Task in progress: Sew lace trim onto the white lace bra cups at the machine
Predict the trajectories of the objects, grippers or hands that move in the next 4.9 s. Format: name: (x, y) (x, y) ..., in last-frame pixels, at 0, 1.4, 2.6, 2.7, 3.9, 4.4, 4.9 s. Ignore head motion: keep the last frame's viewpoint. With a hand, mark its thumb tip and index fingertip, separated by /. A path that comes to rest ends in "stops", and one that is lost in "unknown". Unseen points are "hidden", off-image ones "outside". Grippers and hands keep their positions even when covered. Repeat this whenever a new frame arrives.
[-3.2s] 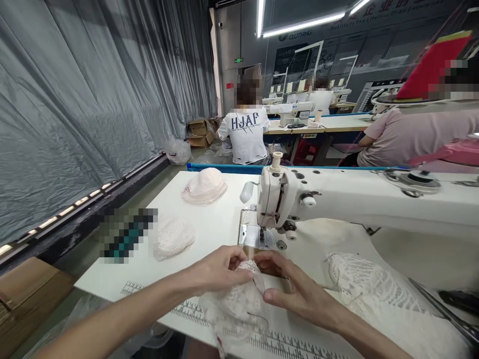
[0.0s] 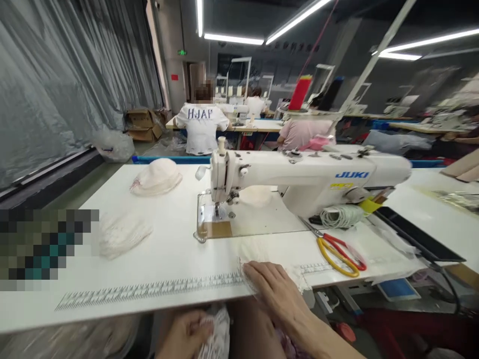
white lace cup piece with sheer mesh: (216, 334) outside outside outside outside outside outside
white lace cup piece with sheer mesh: (269, 259) outside outside outside outside outside outside
left hand: (220, 322)/(217, 330) outside outside outside outside outside outside
right hand: (253, 296)/(244, 269) (226, 354)/(223, 351) outside outside outside outside outside

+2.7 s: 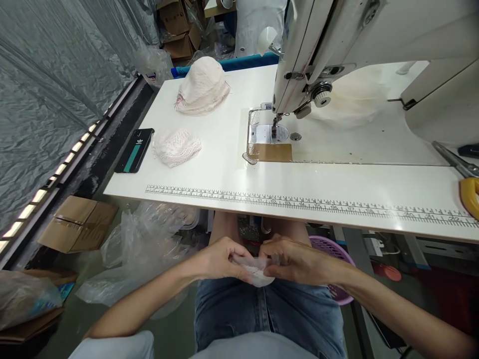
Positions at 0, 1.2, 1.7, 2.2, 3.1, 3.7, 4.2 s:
left hand: (255, 283)/(261, 272) (262, 280)/(257, 274) (250, 281)/(251, 274) (253, 270)/(252, 272) (248, 282)/(246, 275) (242, 280)/(242, 268) (252, 276)/(247, 274)
right hand: (265, 270)/(267, 274) (270, 279)/(273, 276) (279, 273)/(277, 274) (260, 273)/(262, 274) (261, 276)/(264, 277) (260, 267)/(265, 275) (256, 266)/(268, 275)

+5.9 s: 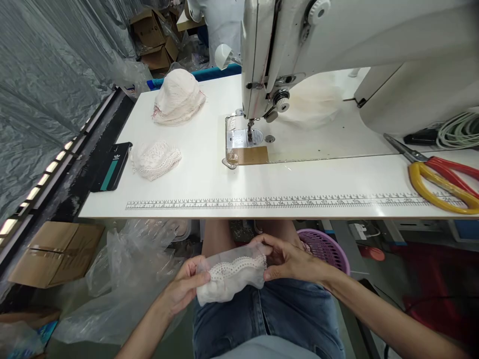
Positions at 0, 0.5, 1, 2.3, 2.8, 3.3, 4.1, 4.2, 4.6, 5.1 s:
white lace cup piece with sheer mesh: (232, 275) (234, 274) (234, 278) (239, 225) (245, 198) (251, 181) (245, 183) stops
white lace cup piece with sheer mesh: (234, 279) (234, 279) (237, 283) (268, 208) (348, 142) stops
left hand: (210, 274)/(206, 275) (208, 279)/(204, 280) (211, 289)/(202, 292) (245, 209)/(238, 220) (246, 166)/(256, 165) (244, 199)/(244, 202) (243, 205)/(252, 204) (243, 205)/(252, 203) (243, 204)/(249, 205) (243, 207)/(248, 205)
right hand: (265, 279)/(251, 249) (257, 265)/(254, 261) (262, 268)/(260, 273) (312, 181)/(314, 191) (272, 203)/(256, 172) (270, 196)/(277, 202) (256, 190)/(256, 201) (256, 191)/(257, 203) (258, 192)/(257, 204) (273, 190)/(274, 201)

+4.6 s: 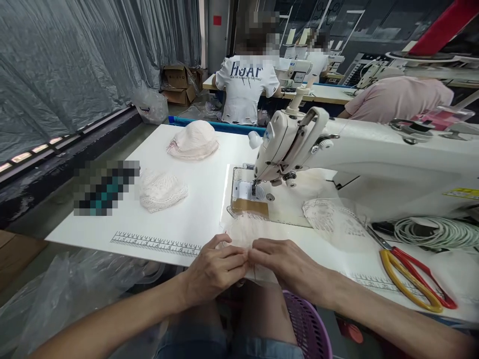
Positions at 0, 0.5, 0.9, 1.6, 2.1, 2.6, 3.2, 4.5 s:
white lace cup piece with sheer mesh: (253, 242) (249, 241) (250, 242) (245, 235) (250, 243) (256, 257) outside (231, 354)
left hand: (246, 264)/(251, 266) (245, 267)/(249, 265) (243, 265)/(247, 271) (243, 263)/(243, 269) (237, 269)/(240, 270) (245, 279)/(246, 281) outside/(253, 358) (253, 328)/(252, 340)
right hand: (262, 253)/(260, 267) (275, 254)/(276, 267) (255, 256)/(254, 267) (256, 250)/(250, 255) (287, 230)/(274, 238) (289, 323)/(283, 328) (273, 341)/(269, 346) (262, 335)/(260, 338)

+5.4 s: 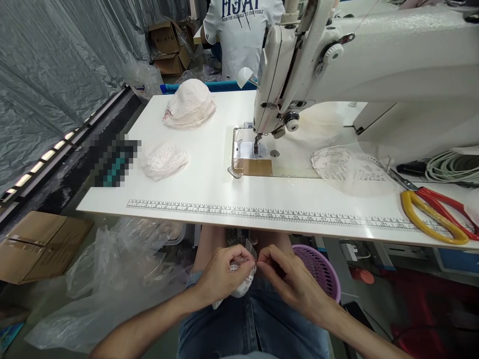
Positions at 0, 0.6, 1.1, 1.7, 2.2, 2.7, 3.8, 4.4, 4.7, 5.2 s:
white lace cup piece with sheer mesh: (239, 279) (238, 279) (239, 278) (239, 278) (239, 277) (240, 279) (256, 301) (250, 297) (257, 306) (252, 297)
left hand: (252, 261)/(254, 267) (251, 260)/(252, 267) (251, 259)/(251, 266) (251, 257)/(251, 263) (251, 256)/(251, 262) (251, 256)/(251, 263) (279, 273)/(271, 280) (273, 274)/(269, 283) (282, 279)/(275, 288) (273, 275)/(273, 284)
right hand: (260, 262)/(261, 268) (258, 263)/(256, 265) (260, 263)/(259, 268) (257, 262)/(256, 265) (259, 261)/(258, 267) (257, 260)/(257, 264) (288, 283)/(275, 281) (321, 277)/(319, 284) (292, 288)/(280, 292) (324, 279)/(320, 288)

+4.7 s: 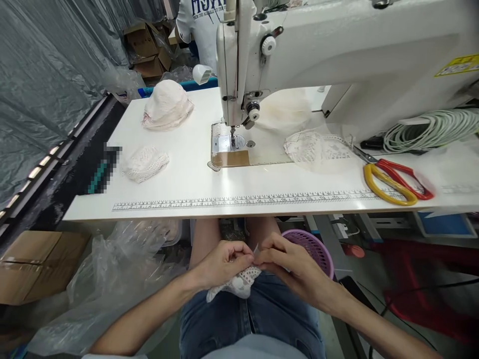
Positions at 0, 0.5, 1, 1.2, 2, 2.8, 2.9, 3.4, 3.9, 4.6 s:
white lace cup piece with sheer mesh: (238, 282) (235, 277) (235, 278) (235, 271) (230, 170) (233, 171) (233, 171) (233, 172) (234, 173) (235, 163)
left hand: (259, 256)/(256, 266) (253, 254)/(254, 263) (247, 277)/(250, 264) (227, 295)/(239, 263) (213, 174)/(216, 182) (220, 185)/(223, 191) (220, 186)/(222, 191) (221, 188)/(230, 187) (225, 192)/(232, 188) (238, 184)/(234, 174)
right hand: (267, 262)/(258, 268) (301, 253)/(300, 262) unknown

